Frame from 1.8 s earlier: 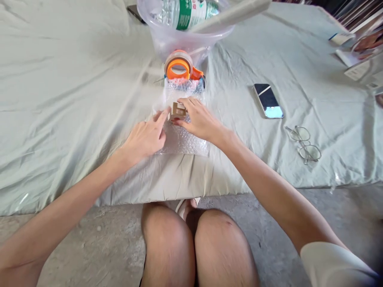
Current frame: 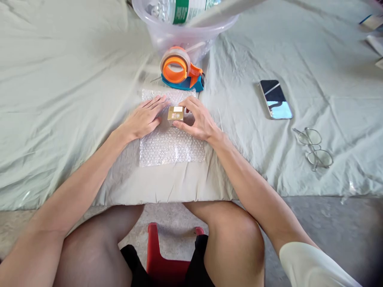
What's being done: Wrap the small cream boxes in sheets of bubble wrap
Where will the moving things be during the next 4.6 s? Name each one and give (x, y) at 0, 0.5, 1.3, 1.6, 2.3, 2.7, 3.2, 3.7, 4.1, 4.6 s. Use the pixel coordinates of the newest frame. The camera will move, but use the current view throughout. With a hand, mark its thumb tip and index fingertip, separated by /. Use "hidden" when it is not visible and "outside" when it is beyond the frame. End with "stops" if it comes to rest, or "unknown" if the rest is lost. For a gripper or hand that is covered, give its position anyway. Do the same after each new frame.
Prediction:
small gold cream box: (176, 115) (173, 116) (170, 126) (170, 126) (218, 92) (222, 95) (222, 97) (218, 100) (213, 103) (212, 103)
left hand: (157, 118)/(170, 102) (156, 117)/(169, 106) (158, 114)/(168, 110) (157, 114)/(169, 111) (155, 113)/(168, 109) (154, 115)/(167, 110) (154, 115)/(166, 109) (150, 109)/(160, 107) stops
right hand: (171, 124)/(175, 113) (168, 125)/(173, 112) (165, 136)/(170, 120) (165, 144)/(164, 116) (210, 94)/(214, 82) (212, 98)/(219, 78) (218, 99)/(218, 83) (211, 100)/(212, 87) (209, 95)/(204, 94) (201, 100)/(203, 103)

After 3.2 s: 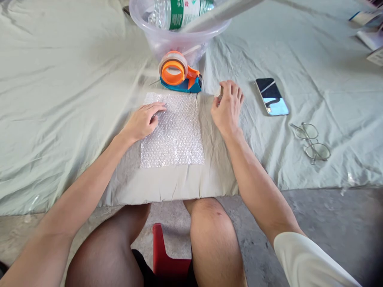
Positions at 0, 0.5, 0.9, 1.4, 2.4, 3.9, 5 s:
small gold cream box: (220, 97) (216, 101) (211, 104) (210, 103) (209, 104) (174, 122) (172, 124)
left hand: (155, 117)/(166, 111) (151, 111)/(160, 109) (150, 112)/(160, 109) (151, 113)/(160, 109) (151, 112)/(161, 109) (151, 112)/(161, 109) (149, 108)/(152, 100)
right hand: (216, 100)/(216, 84) (209, 100)/(209, 88) (207, 96)/(203, 95) (200, 101)/(201, 104) (208, 89)/(206, 93) (167, 132)/(165, 114) (170, 132)/(166, 117)

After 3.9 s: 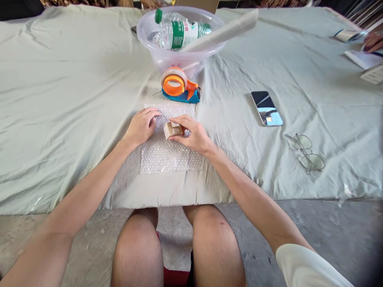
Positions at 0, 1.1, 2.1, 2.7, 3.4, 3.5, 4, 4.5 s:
left hand: (152, 120)/(162, 117) (151, 116)/(153, 109) (155, 125)/(151, 126) (160, 120)/(159, 106) (165, 116)/(168, 112) (165, 116)/(170, 114) (168, 124)/(159, 103) (170, 124)/(166, 108)
right hand: (166, 139)/(165, 122) (170, 139)/(166, 125) (195, 109)/(189, 109) (189, 119)/(190, 107) (176, 124)/(174, 125) (176, 125)/(173, 127) (173, 125)/(179, 107) (173, 125)/(175, 105)

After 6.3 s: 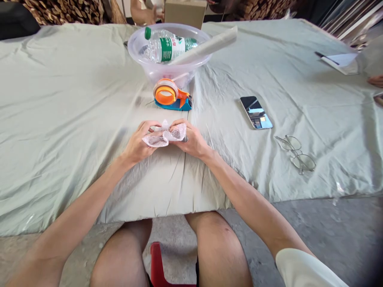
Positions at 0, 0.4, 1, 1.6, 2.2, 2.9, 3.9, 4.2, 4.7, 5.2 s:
left hand: (164, 139)/(165, 129) (163, 138)/(164, 134) (158, 137)/(161, 133) (164, 136)/(157, 119) (156, 129)/(160, 122) (166, 141)/(165, 132) (163, 133)/(160, 130) (164, 131)/(162, 127) (163, 130)/(161, 128) (164, 135)/(165, 130)
right hand: (168, 140)/(169, 134) (168, 140)/(168, 133) (170, 139)/(169, 135) (174, 146)/(168, 139) (175, 143)/(168, 137) (167, 134)/(177, 134) (170, 136)/(172, 133) (169, 133)/(168, 128) (168, 133)/(161, 128) (168, 133)/(162, 128)

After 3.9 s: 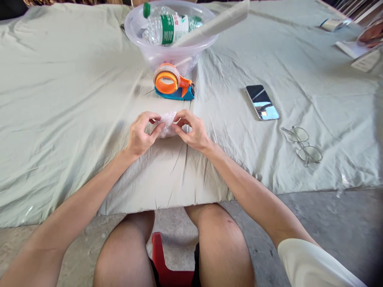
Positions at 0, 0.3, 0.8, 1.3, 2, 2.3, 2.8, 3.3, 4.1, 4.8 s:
clear bubble wrap sheet: (167, 125) (167, 126) (166, 123) (167, 125) (169, 127) (167, 127) (167, 126) (168, 126) (169, 135) (171, 142)
left hand: (165, 123)/(160, 120) (165, 121)/(163, 116) (164, 119)/(161, 117) (165, 125)/(166, 120) (174, 138)/(173, 113) (173, 135)/(170, 116) (169, 137)/(166, 116) (168, 136)/(165, 111) (174, 144)/(172, 128) (177, 145)/(173, 135)
right hand: (171, 125)/(173, 123) (170, 122)/(170, 117) (170, 123)/(162, 118) (170, 122)/(163, 118) (170, 121)/(167, 123) (165, 131)/(158, 110) (160, 136)/(159, 113) (164, 135)/(161, 118) (174, 136)/(169, 124) (199, 100)/(188, 101)

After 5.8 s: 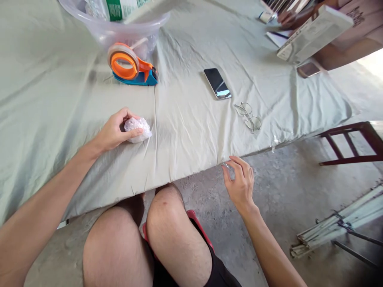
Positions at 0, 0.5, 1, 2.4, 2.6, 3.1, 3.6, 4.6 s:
clear bubble wrap sheet: (138, 129) (138, 129) (138, 128) (135, 121) (134, 122) (136, 124) (136, 125) (140, 125)
strip of clear tape: (227, 166) (234, 157) (247, 145) hidden hidden hidden hidden hidden
left hand: (146, 130)/(134, 122) (146, 131)/(135, 123) (144, 130)/(137, 122) (144, 124)/(139, 96) (143, 124)/(137, 93) (146, 124)/(139, 94) (144, 123)/(144, 99) (139, 127)/(142, 107)
right hand: (224, 165)/(223, 162) (235, 158)/(239, 160) (246, 139)/(253, 145) (145, 117)/(138, 120) (146, 116)/(136, 118) (145, 118)/(137, 121) (146, 119)/(136, 124) (145, 129)/(135, 127)

